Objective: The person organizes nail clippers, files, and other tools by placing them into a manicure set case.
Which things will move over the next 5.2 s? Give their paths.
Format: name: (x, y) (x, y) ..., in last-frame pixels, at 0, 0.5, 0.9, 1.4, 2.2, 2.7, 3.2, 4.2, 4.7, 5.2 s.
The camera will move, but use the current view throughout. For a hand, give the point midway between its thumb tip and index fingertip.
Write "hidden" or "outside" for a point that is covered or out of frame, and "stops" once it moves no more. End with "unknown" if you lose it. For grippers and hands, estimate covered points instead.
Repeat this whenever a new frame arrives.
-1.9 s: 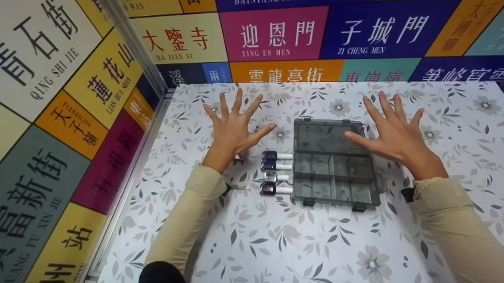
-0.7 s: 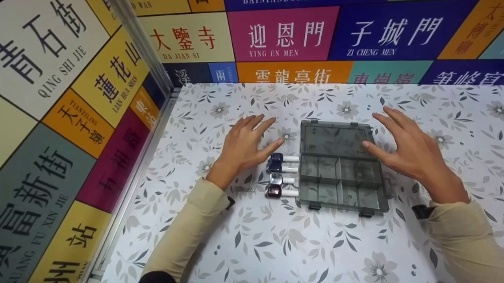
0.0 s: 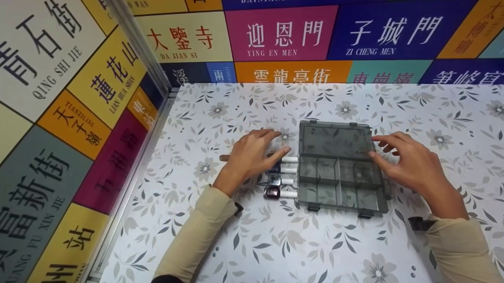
dark purple-blue nail polish bottle with white cap: (284, 160) (284, 160) (284, 160) (283, 158) (283, 157) (282, 155) (291, 150) (318, 159) (321, 160) (319, 165)
left hand: (290, 138) (297, 144) (294, 149) (286, 153) (287, 156) (284, 154) (293, 149) (319, 156) (323, 157) (323, 158)
right hand: (375, 144) (376, 154) (376, 159) stops

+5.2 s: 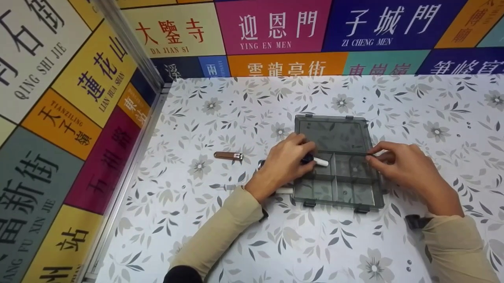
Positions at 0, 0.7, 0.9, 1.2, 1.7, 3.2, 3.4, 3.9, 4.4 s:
navy nail polish bottle with white cap: (278, 165) (278, 165) (278, 165) (278, 165) (278, 165) (277, 162) (277, 162) (279, 158) (284, 155)
left hand: (318, 154) (303, 149) (297, 150) (291, 154) (285, 158) (286, 158) (286, 158) (287, 154) (292, 153)

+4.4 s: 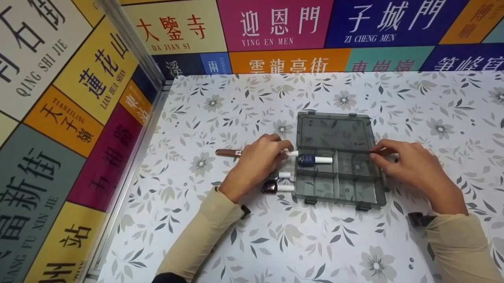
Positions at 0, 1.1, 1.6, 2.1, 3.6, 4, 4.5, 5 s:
navy nail polish bottle with white cap: (286, 153) (314, 160) (321, 161) (321, 164) (316, 169) stops
left hand: (294, 151) (321, 155) (328, 157) (330, 160) (298, 155) (289, 164) (285, 173) (285, 172)

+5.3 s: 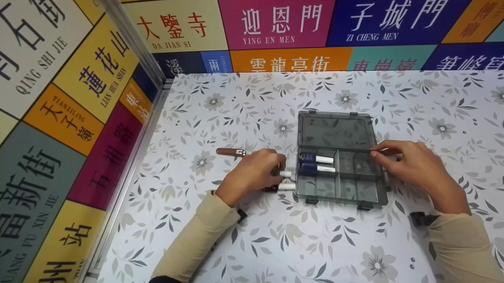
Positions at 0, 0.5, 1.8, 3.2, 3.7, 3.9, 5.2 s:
silver-grey nail polish bottle with white cap: (280, 173) (279, 172) (290, 167) (314, 178) (314, 179) stops
left hand: (286, 171) (286, 171) (297, 163) (321, 175) (321, 176) (321, 176) (310, 165)

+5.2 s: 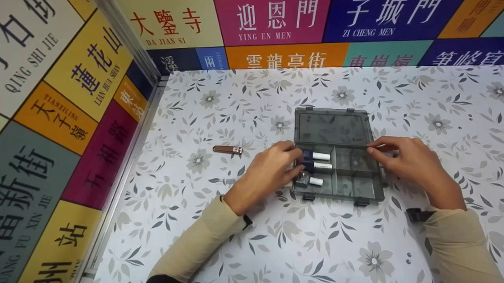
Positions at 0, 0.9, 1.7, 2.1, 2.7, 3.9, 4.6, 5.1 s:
dark red nail polish bottle with white cap: (279, 183) (279, 183) (277, 183) (276, 183) (276, 182) (275, 172) (283, 173) (287, 174)
left hand: (307, 162) (295, 167) (282, 184) (280, 184) (279, 182) (280, 171) (286, 172) (292, 172)

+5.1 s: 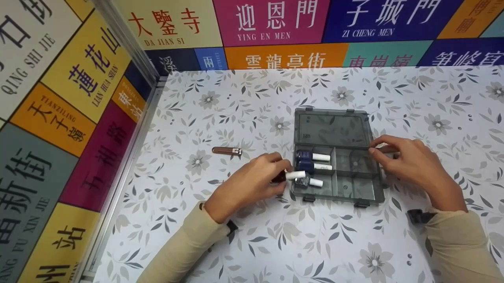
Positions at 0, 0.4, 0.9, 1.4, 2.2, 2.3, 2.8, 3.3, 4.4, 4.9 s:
dark red nail polish bottle with white cap: (287, 176) (291, 177) (298, 179) (310, 180) (315, 185) (316, 186) (316, 188) stops
left hand: (292, 173) (295, 175) (303, 177) (312, 179) (318, 184) (319, 184) (319, 187) (316, 183) (299, 161) (283, 159)

